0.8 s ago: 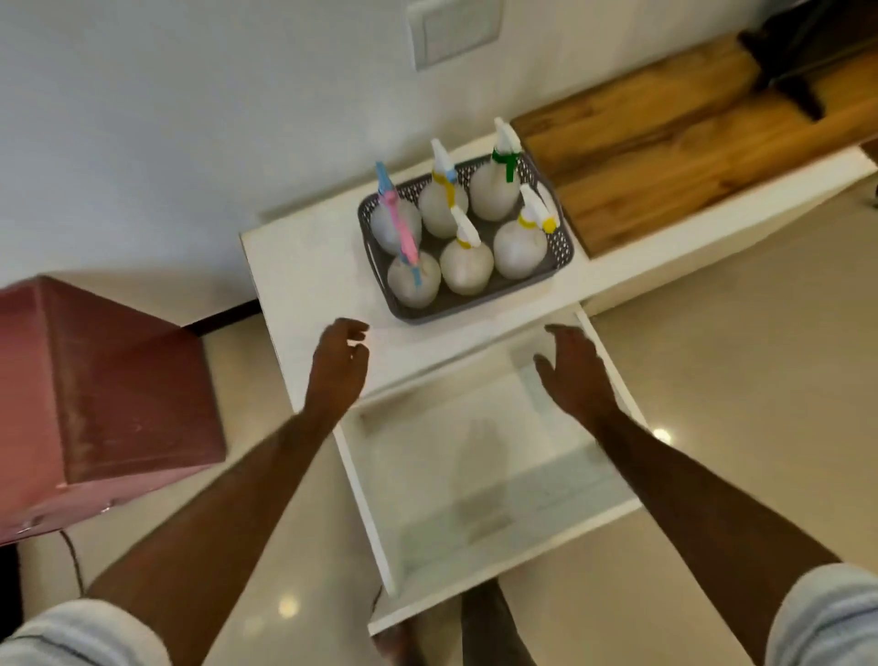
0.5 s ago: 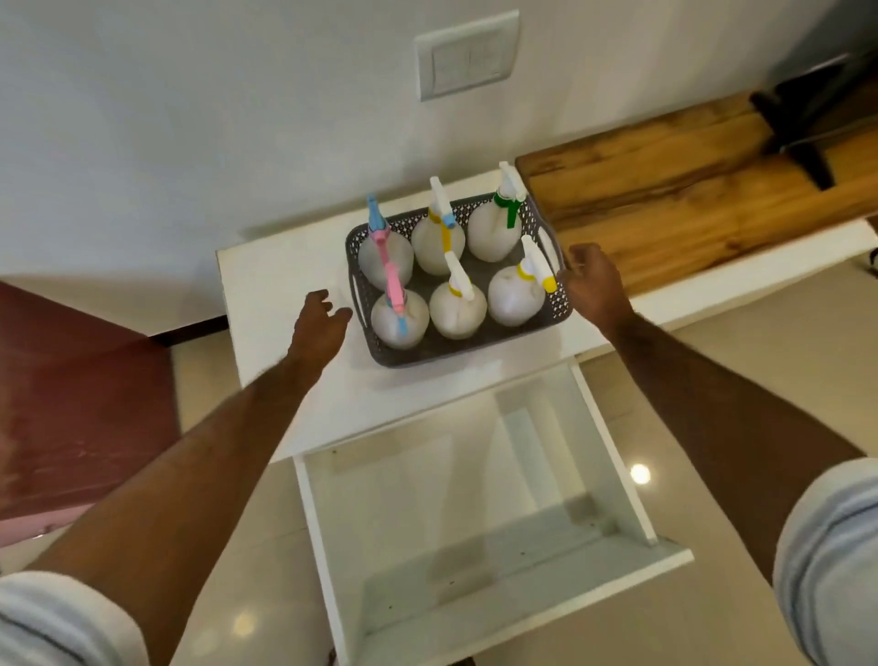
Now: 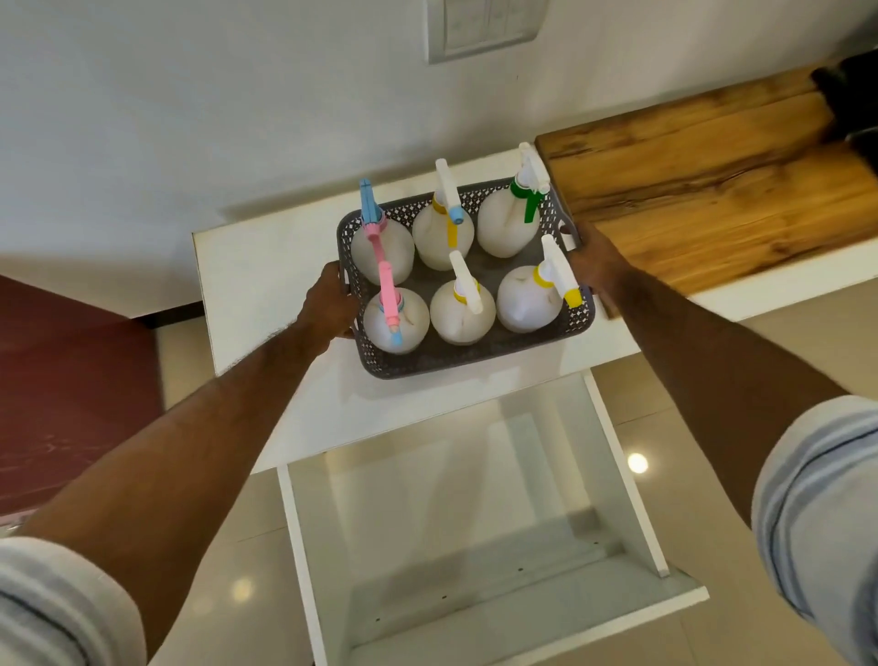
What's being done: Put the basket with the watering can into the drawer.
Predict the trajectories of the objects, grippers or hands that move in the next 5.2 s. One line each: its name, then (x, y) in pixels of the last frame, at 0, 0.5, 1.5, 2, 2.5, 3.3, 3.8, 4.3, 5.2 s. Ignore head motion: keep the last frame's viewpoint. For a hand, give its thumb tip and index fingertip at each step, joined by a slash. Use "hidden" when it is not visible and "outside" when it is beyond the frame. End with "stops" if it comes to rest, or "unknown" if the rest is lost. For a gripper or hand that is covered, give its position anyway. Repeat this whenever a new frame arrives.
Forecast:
gray basket of spray bottles: (465, 277) (464, 326) (475, 565) (462, 510) (460, 497) (460, 494) (464, 504) stops
white drawer: (473, 536) (473, 536) (473, 536) (473, 536) (473, 536) (473, 536) (473, 536) (473, 536) (462, 487)
left hand: (372, 294)/(348, 271) (361, 350)/(340, 313) (380, 592)/(353, 542) (391, 535)/(371, 499) (399, 525)/(376, 492) (401, 534)/(380, 498) (371, 608)/(378, 573) outside/(442, 665) (416, 596)/(414, 481)
right hand: (560, 256)/(558, 237) (574, 309)/(567, 282) (594, 540)/(584, 498) (549, 496)/(544, 466) (540, 485)/(534, 456) (540, 478)/(534, 453) (570, 540)/(578, 504) outside/(535, 594) (476, 560)/(501, 488)

